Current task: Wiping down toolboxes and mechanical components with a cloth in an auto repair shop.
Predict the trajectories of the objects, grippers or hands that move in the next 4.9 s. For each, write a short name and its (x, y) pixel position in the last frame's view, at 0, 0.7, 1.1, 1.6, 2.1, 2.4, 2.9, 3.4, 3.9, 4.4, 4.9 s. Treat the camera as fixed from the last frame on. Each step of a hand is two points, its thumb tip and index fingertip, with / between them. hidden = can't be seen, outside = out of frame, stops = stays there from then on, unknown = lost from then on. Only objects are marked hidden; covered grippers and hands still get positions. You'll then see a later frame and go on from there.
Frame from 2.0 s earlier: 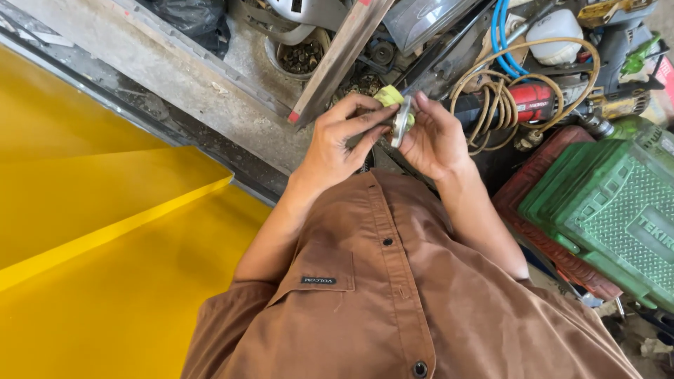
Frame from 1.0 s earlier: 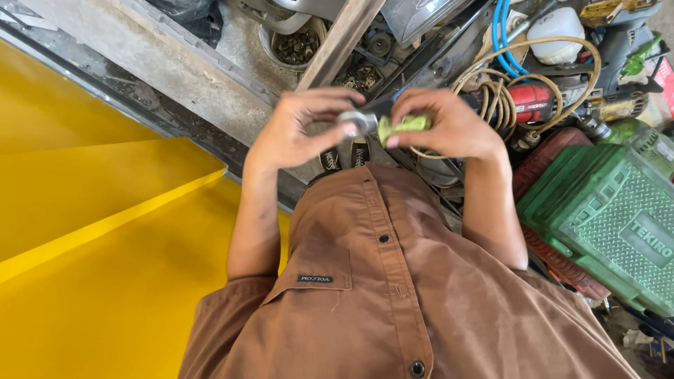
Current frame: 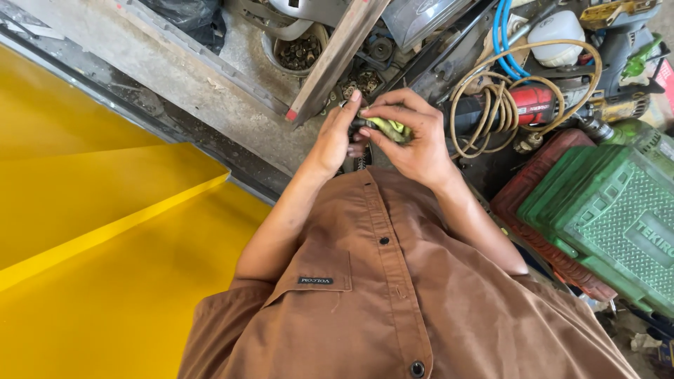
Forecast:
yellow-green cloth: (391, 128) (374, 154) (423, 111) (485, 55) (538, 24) (531, 16) (497, 22) (469, 28) (498, 26) (450, 19) (383, 35)
round silver metal pulley: (357, 126) (355, 137) (367, 137) (400, 92) (443, 82) (430, 84) (424, 88) stops
flat dark metal bracket: hidden hidden hidden hidden hidden hidden hidden (443, 46) (456, 44) (397, 42) (368, 70)
left hand: (352, 92)/(362, 119) (374, 125)/(355, 123) (388, 145)/(359, 117) (411, 106)/(397, 81) (431, 95)/(435, 75) (414, 91)/(428, 81) (411, 91)/(432, 82) (408, 96)/(433, 80) (424, 76)/(430, 44) (382, 82)/(391, 70) (354, 94)/(366, 87)
right hand: (367, 132)/(366, 110) (371, 114)/(368, 151) (378, 102)/(365, 135) (485, 40)/(481, 68) (521, 22)/(534, 25) (519, 22)/(539, 18) (534, 15)/outside (459, 35)/(484, 37) (469, 36)/(489, 20) (446, 35)/(464, 2) (384, 60)/(374, 42)

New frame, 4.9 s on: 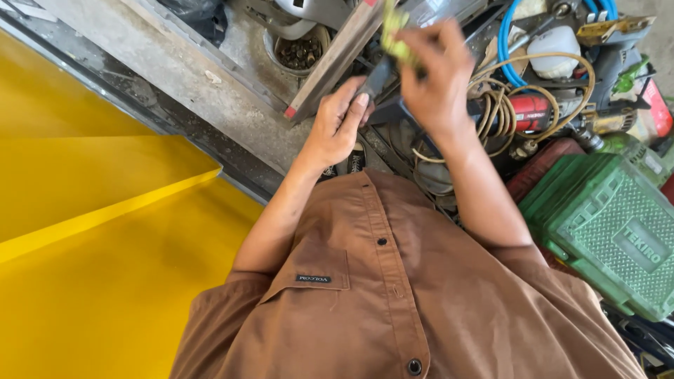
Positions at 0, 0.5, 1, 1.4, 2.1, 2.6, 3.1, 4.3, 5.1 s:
yellow-green cloth: (398, 40) (377, 38) (358, 74) (348, 84) (349, 86) (364, 101) (374, 113) (360, 112) (370, 109)
flat dark metal bracket: (380, 74) (366, 74) (362, 41) (368, 53) (370, 59) (364, 43) (333, 48) (345, 139) (355, 106)
left hand: (366, 96)/(377, 90) (353, 100)/(365, 89) (342, 91)/(355, 82) (341, 95)/(354, 80) (298, 95)/(355, 73) (290, 89)/(355, 64) (305, 83)/(350, 71) (346, 98)/(348, 144) (326, 86)/(384, 121)
right hand: (397, 65)/(389, 46) (386, 63)/(377, 42) (374, 86)/(363, 70) (361, 108)/(347, 89) (370, 87)/(354, 77) (368, 111)/(354, 86) (371, 121)/(366, 102) (352, 130)/(348, 101) (361, 119)/(364, 103)

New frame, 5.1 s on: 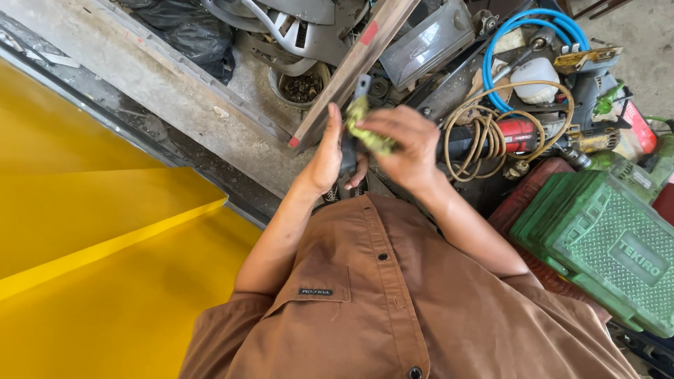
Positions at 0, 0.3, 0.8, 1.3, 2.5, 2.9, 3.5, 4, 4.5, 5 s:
yellow-green cloth: (366, 128) (361, 128) (358, 153) (353, 147) (367, 175) (463, 103) (545, 122) (543, 128) (537, 122) (500, 116)
flat dark metal bracket: (353, 126) (349, 120) (359, 114) (336, 107) (338, 112) (368, 116) (485, 59) (478, 80) stops
left hand: (325, 109)/(381, 140) (319, 109)/(368, 142) (332, 121)/(377, 113) (325, 100)/(370, 88) (320, 94)/(353, 126) (359, 99)/(382, 120) (477, 67)/(482, 52) (462, 85)/(461, 73) (424, 120)/(425, 121) (465, 134)/(458, 127)
right hand: (358, 138)/(360, 123) (358, 136)/(355, 122) (354, 153)/(347, 138) (346, 151)/(343, 135) (371, 179)/(368, 168) (464, 106)/(473, 96) (545, 122)/(555, 119) (539, 132)/(551, 129) (535, 123)/(549, 117) (499, 119)/(511, 111)

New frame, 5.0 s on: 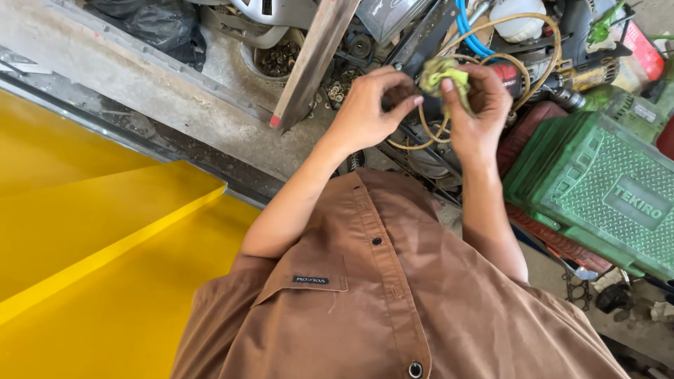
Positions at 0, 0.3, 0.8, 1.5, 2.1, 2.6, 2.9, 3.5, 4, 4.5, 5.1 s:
yellow-green cloth: (444, 78) (406, 91) (369, 112) (376, 109) (357, 130) (373, 128) (371, 133) (403, 113) (469, 98) (472, 20) (467, 16)
small dark metal bolt: (405, 93) (390, 98) (360, 105) (358, 111) (345, 119) (359, 121) (361, 122) (380, 104) hidden hidden hidden
left hand: (411, 102)/(403, 96) (387, 103)/(392, 96) (354, 116)/(355, 96) (350, 120)/(348, 110) (344, 115)/(346, 131) (354, 127)/(351, 120) (355, 131)/(352, 114) (379, 117)/(372, 106) (384, 99)/(377, 95) (383, 98)/(377, 93) (380, 101)/(373, 97)
right hand: (444, 82)/(454, 71) (400, 97)/(403, 81) (374, 97)/(360, 105) (393, 93)/(369, 108) (337, 122)/(348, 124) (376, 99)/(357, 124) (388, 101)/(357, 116) (433, 96)/(404, 106) (494, 69)/(466, 89) (470, 16)/outside (459, 13)/(462, 3)

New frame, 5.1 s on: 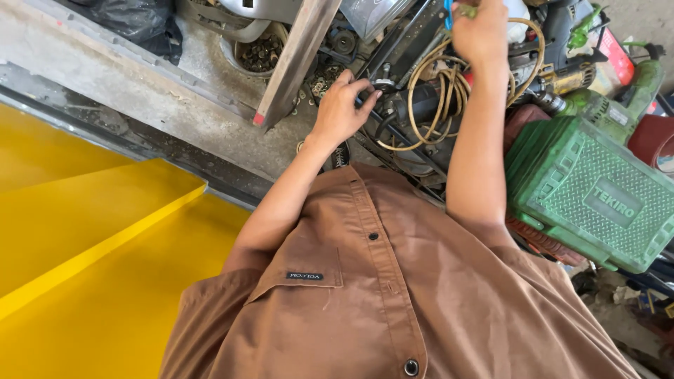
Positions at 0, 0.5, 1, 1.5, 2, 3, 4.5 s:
yellow-green cloth: (467, 12) (442, 160) (450, 151) (441, 140) (401, 102) (347, 128) (396, 121)
small gray metal fitting: hidden hidden hidden (421, 118) (365, 112) (341, 117) (393, 122)
left hand: (379, 96)/(371, 91) (407, 128)/(394, 99) (411, 128)/(401, 107) (399, 112)/(410, 119) (344, 113)/(353, 103) (336, 126)/(337, 114) (392, 136)/(386, 121)
right hand: (458, 9)/outside (446, 145)/(449, 134) (444, 148)/(454, 143) (422, 133)/(435, 117) (381, 100)/(385, 96) (352, 113)/(343, 96) (408, 102)/(408, 116)

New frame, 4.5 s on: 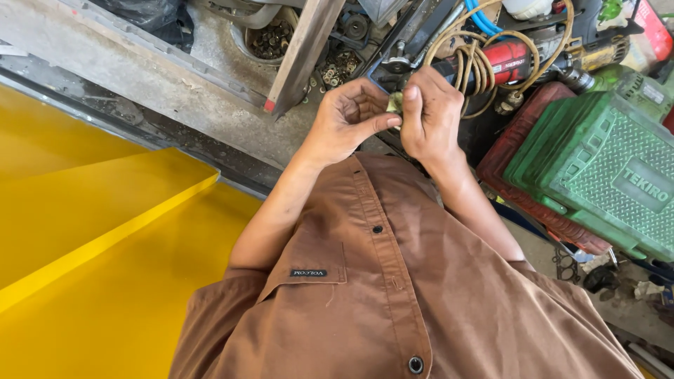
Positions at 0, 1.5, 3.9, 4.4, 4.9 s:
yellow-green cloth: (396, 103) (428, 95) hidden hidden outside
small gray metal fitting: (393, 105) (410, 94) hidden hidden hidden
left hand: (393, 120)/(386, 105) (402, 94)/(416, 74) (467, 101)/(477, 35) (470, 99)/(473, 35) (474, 100)/(466, 43)
right hand: (407, 82)/(409, 98) (438, 106)/(439, 78) unknown

